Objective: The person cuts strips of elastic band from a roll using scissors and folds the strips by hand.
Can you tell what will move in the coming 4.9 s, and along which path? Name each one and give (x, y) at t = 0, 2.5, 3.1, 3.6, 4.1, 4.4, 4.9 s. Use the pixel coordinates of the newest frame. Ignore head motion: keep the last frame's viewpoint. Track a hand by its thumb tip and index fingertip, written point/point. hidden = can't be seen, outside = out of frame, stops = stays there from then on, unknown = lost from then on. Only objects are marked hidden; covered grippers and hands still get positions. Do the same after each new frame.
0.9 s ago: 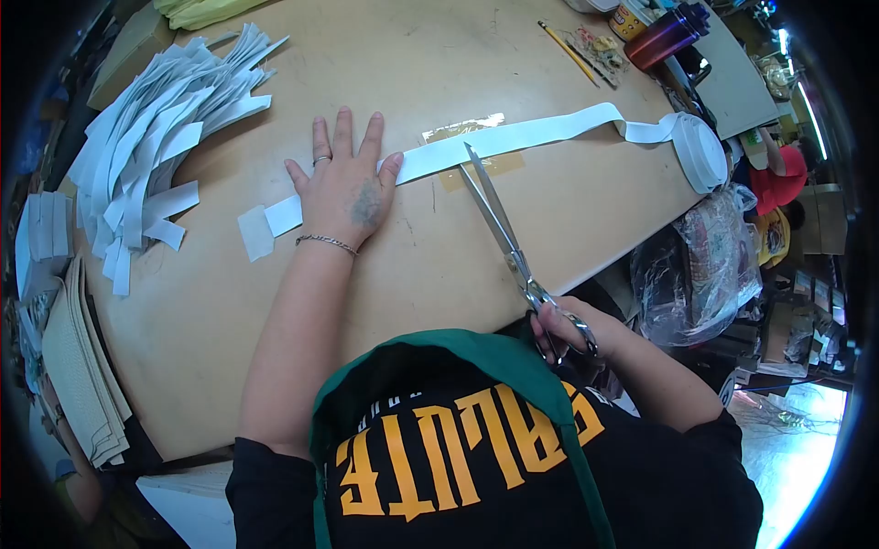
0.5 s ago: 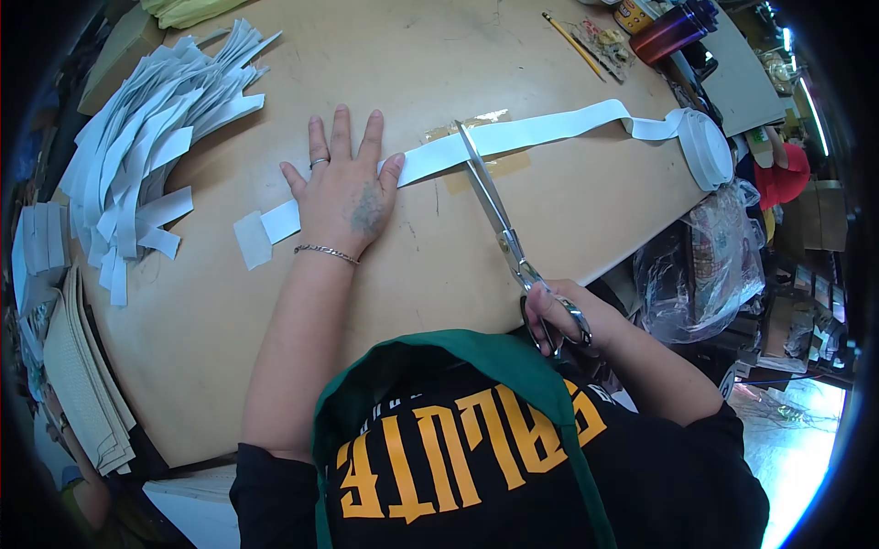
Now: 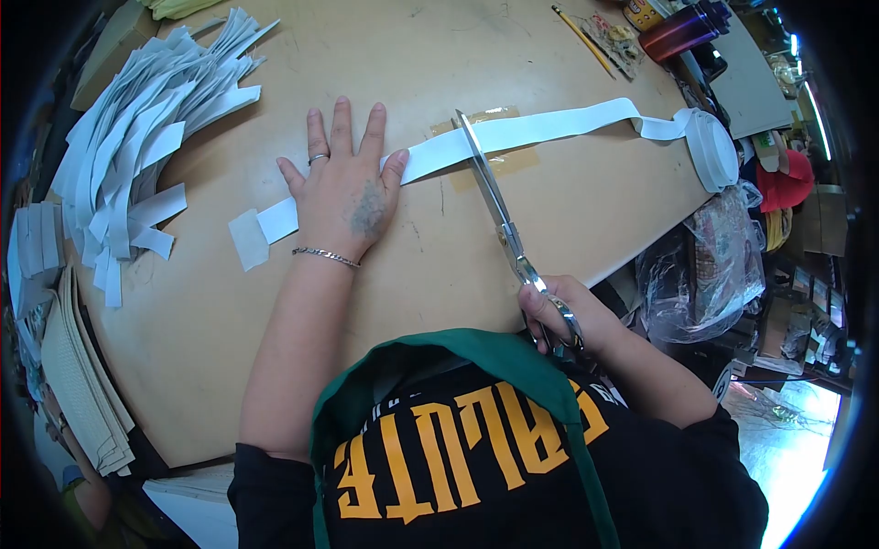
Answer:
large steel scissors: (511, 240) (523, 21) stops
long white elastic band with its roll: (563, 124) (563, 124) (548, 125) (611, 111) (583, 122) (610, 142) (497, 157)
short white elastic strip: hidden (412, 160) (342, 194) (88, 184) hidden hidden hidden
right hand: (515, 288)/(537, 326) (486, 176)/(471, 150) (441, 171)/(437, 143) (497, 141)/(468, 83) (501, 152)/(506, 136) (488, 188)/(500, 161) (667, 167)/(683, 136)

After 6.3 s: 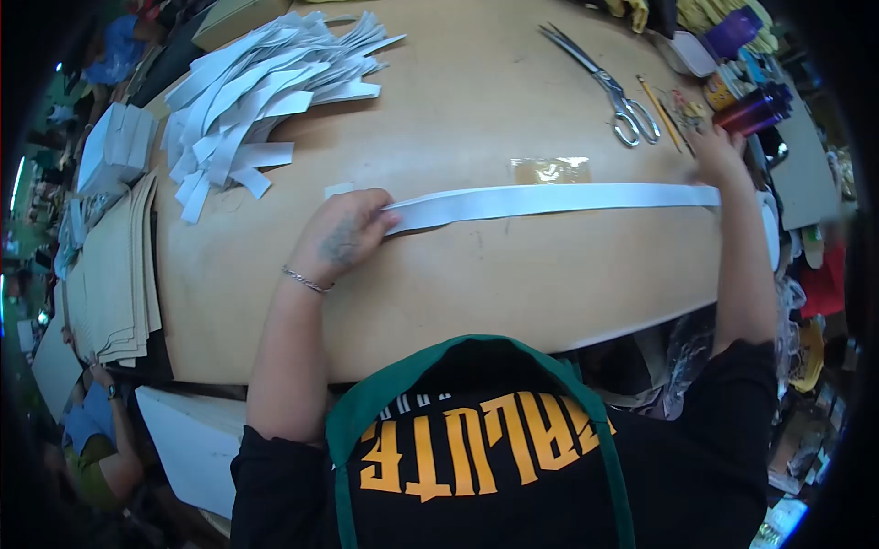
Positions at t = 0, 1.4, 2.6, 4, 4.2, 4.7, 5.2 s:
long white elastic band with its roll: (556, 199) (490, 187) (473, 187) (434, 187) (432, 188) (440, 187) (579, 178)
left hand: (395, 219)/(385, 216) (386, 204)/(373, 183) (382, 197)/(372, 184) (349, 221)/(344, 214) (348, 219)/(343, 215) (348, 218)/(342, 214) (368, 223)/(378, 213)
right hand: (694, 183)/(691, 144) (408, 218)/(403, 197) (401, 214)/(391, 190) (386, 212)/(368, 200) (385, 212)/(364, 201) (381, 214)/(367, 201) (433, 216)/(433, 198)

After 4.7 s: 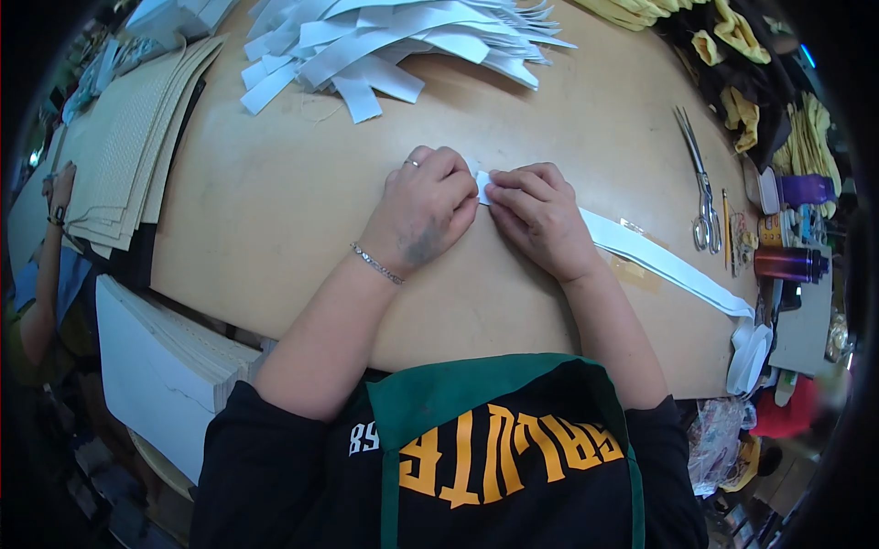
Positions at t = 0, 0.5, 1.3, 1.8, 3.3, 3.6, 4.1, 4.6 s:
large steel scissors: (703, 185) (703, 185) (703, 185) (703, 185) (627, 364) (631, 344) stops
long white elastic band with its roll: (632, 247) (701, 286) (720, 310) (703, 286) stops
left hand: (468, 201)/(468, 195) (490, 217)/(506, 212) (593, 233)/(603, 214) (609, 230)/(611, 177) unknown
right hand: (498, 211)/(493, 192) (547, 239)/(556, 223) (610, 276)/(613, 258) (693, 237)/(704, 220) (629, 398)/(594, 423) (626, 379)/(594, 405) (611, 374)/(589, 403) (606, 375)/(587, 405)

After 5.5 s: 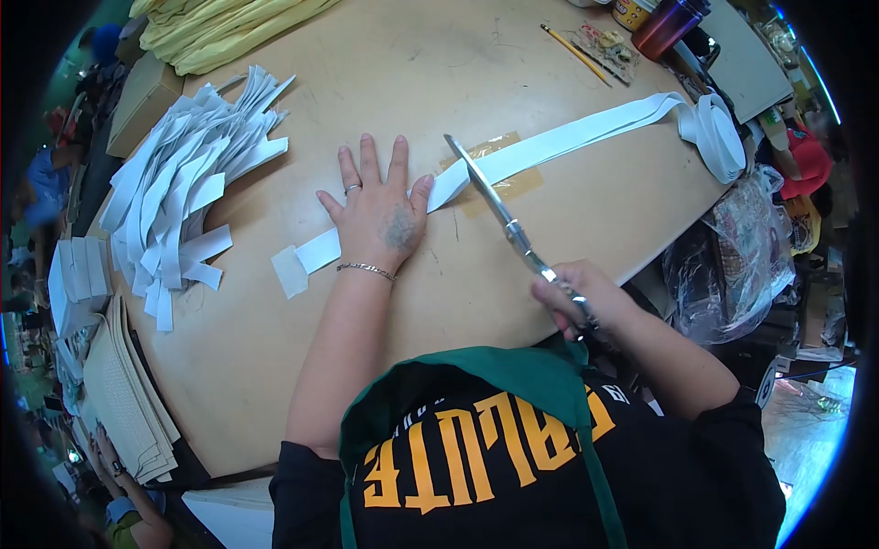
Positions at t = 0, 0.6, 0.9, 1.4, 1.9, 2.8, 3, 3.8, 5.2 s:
large steel scissors: (518, 236) (516, 48) stops
long white elastic band with its roll: (577, 135) (577, 135) (577, 135) (608, 134) (617, 125) (535, 181) (507, 193) (497, 199) (520, 183)
short white elastic strip: (385, 220) (385, 220) (385, 220) (379, 219) (135, 195) hidden hidden hidden hidden
right hand: (524, 278)/(551, 309) (542, 77)/(552, 68) (483, 153)/(467, 124) (461, 205)/(454, 185) (522, 174)/(505, 151) (528, 191)/(532, 167) (547, 186)/(558, 161) (661, 152)/(668, 126) (691, 164)/(677, 119)

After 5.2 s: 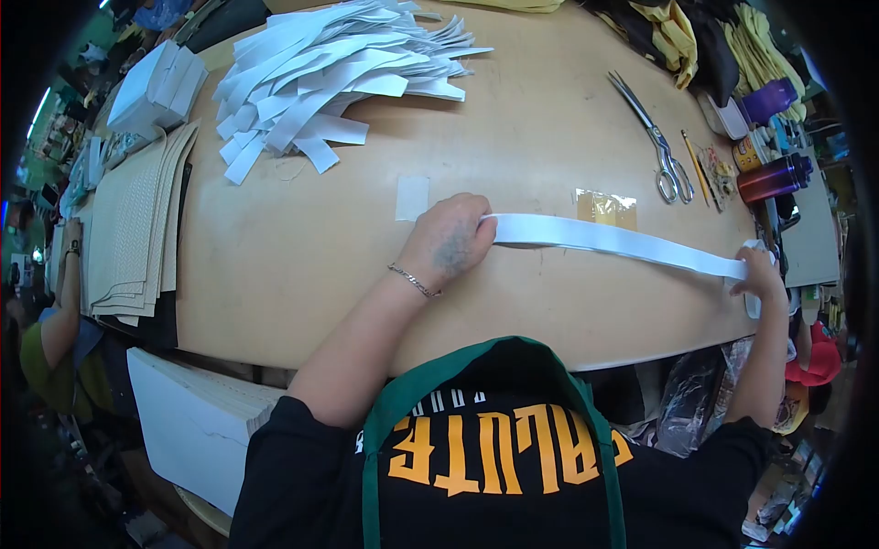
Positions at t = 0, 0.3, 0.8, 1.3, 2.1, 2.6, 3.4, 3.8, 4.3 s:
long white elastic band with its roll: (618, 242) (619, 238) (607, 232) (607, 231) (605, 230) (601, 229) (613, 229) stops
left hand: (492, 219)/(477, 219) (479, 216)/(467, 225) (467, 218)/(460, 228) (466, 212)/(463, 223) (461, 213)/(458, 220) (431, 206)/(425, 213) (428, 219)/(423, 191) (426, 215)/(414, 196) (428, 214)/(434, 198)
right hand: (738, 296)/(744, 257) (490, 247)/(493, 217) (472, 234)/(478, 205) (471, 229)/(481, 211) (471, 228)/(472, 204) (462, 220)/(454, 204) stops

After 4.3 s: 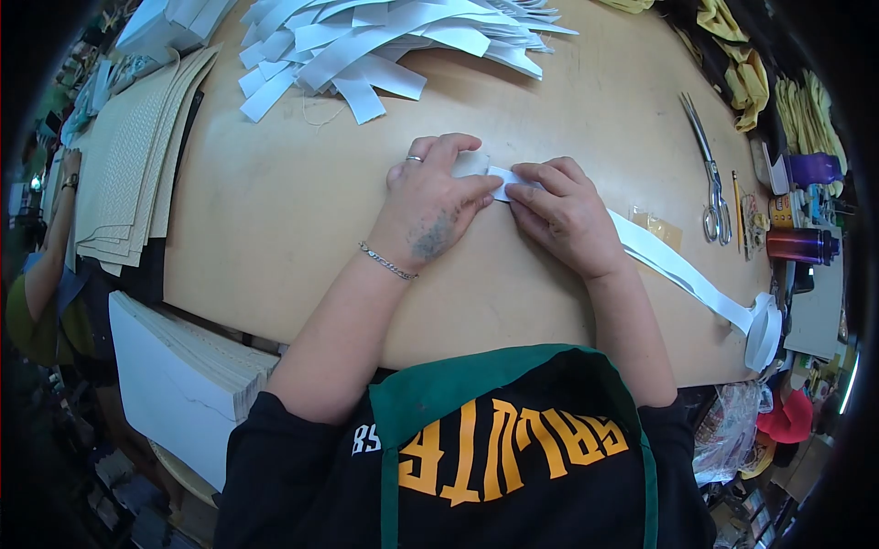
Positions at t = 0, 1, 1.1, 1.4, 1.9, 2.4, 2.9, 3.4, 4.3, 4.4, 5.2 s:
large steel scissors: (711, 172) (711, 172) (711, 172) (711, 172) (711, 172) (711, 172) (716, 200) (639, 383) (646, 319) (646, 319) (725, 335)
long white elastic band with its roll: (648, 248) (608, 232) (610, 228) (599, 220) (604, 217) (662, 256) stops
left hand: (483, 199)/(495, 182) (486, 199)/(498, 188) (486, 199)/(498, 188) (486, 200)/(497, 187) (502, 190)/(518, 174) (619, 219)/(625, 173) (620, 217)/(626, 172) unknown
right hand: (521, 208)/(517, 194) (654, 272)/(655, 255) (660, 273)/(658, 256) (661, 272)/(657, 252) (657, 272)/(652, 253) (665, 268)/(665, 248) (716, 231)/(719, 236) (630, 431)/(612, 438) (631, 365)/(610, 388) (629, 365)/(610, 387) (729, 412)/(687, 393)

